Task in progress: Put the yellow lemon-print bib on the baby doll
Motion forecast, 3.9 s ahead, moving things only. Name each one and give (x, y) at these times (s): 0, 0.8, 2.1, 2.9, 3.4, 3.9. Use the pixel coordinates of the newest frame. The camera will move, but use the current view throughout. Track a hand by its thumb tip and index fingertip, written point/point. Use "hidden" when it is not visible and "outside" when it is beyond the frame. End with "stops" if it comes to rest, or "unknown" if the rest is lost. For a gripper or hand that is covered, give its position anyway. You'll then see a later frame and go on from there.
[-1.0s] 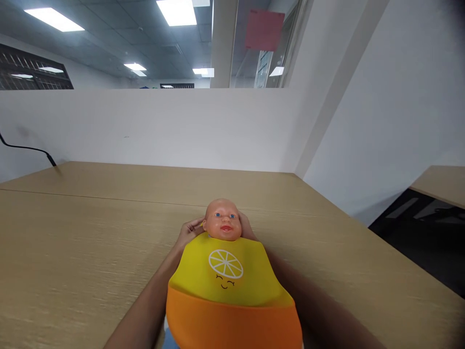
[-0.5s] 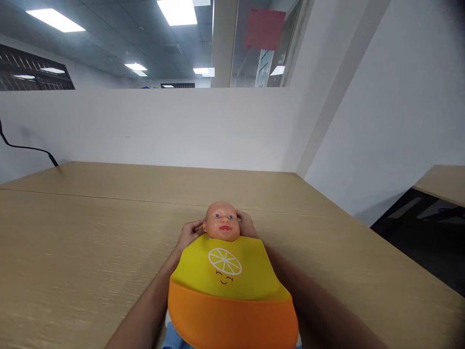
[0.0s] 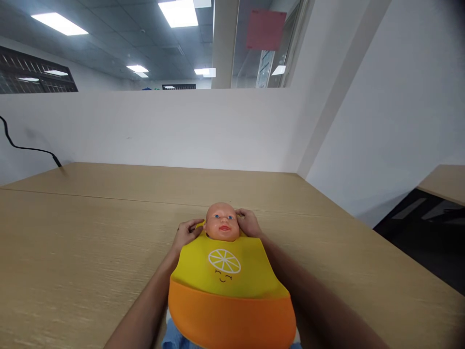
yellow lemon-print bib: (227, 285) (229, 284) (336, 286) (319, 238) (312, 255) (310, 254)
left hand: (207, 228)/(205, 222) (197, 225)/(195, 224) (199, 224)/(202, 237) (202, 230)/(206, 236) (202, 230)/(206, 237) (202, 231)/(204, 240)
right hand: (234, 213)/(231, 216) (233, 214)/(230, 212) (363, 155)/(366, 151) (370, 164)/(374, 164) (332, 220)/(334, 221) (361, 237)/(368, 233)

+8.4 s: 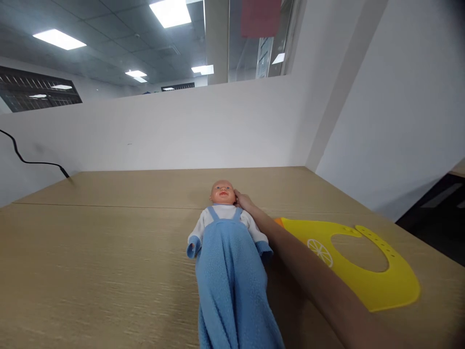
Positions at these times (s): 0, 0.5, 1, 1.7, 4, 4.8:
baby doll in blue overalls: (228, 244) (228, 247) (228, 262) stops
right hand: (232, 188)/(227, 192) (243, 202)/(242, 207) (273, 258)/(267, 248) (271, 261)/(265, 250) stops

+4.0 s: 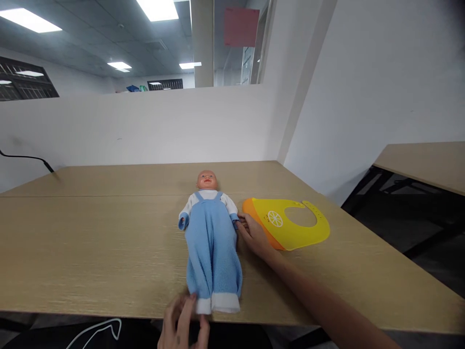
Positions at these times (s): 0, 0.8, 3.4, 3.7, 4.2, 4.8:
yellow lemon-print bib: (283, 224) (283, 224) (288, 220) (257, 274) (212, 220) (209, 208)
left hand: (194, 307)/(194, 294) (195, 304)/(194, 296) (185, 284)/(189, 277) (175, 266)/(186, 262) (189, 195)/(187, 205) (193, 189)/(195, 189)
right hand: (237, 223)/(234, 218) (238, 222)/(235, 218) (296, 156)/(282, 156) (285, 161)/(257, 157) (230, 165)/(228, 168) (219, 184)/(217, 185)

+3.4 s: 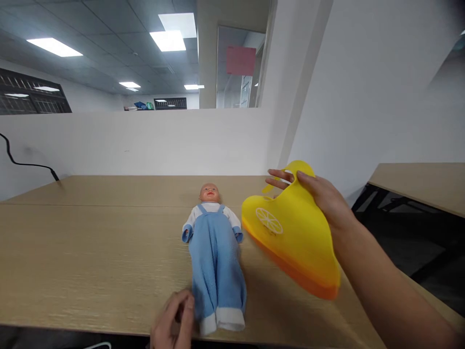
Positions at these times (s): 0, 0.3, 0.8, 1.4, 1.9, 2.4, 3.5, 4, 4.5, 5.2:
yellow lemon-print bib: (291, 233) (264, 284) (218, 230) (213, 217) (213, 220) stops
left hand: (193, 296)/(196, 289) (184, 276)/(193, 274) (196, 207)/(194, 216) (197, 202)/(199, 201) (200, 199)/(200, 199) (201, 200)/(201, 201) stops
right hand: (295, 175)/(282, 174) (285, 181)/(261, 175) (235, 180)/(233, 183) (223, 197)/(220, 198) (222, 199)/(221, 202) (219, 201)/(219, 204) (217, 201)/(212, 199) stops

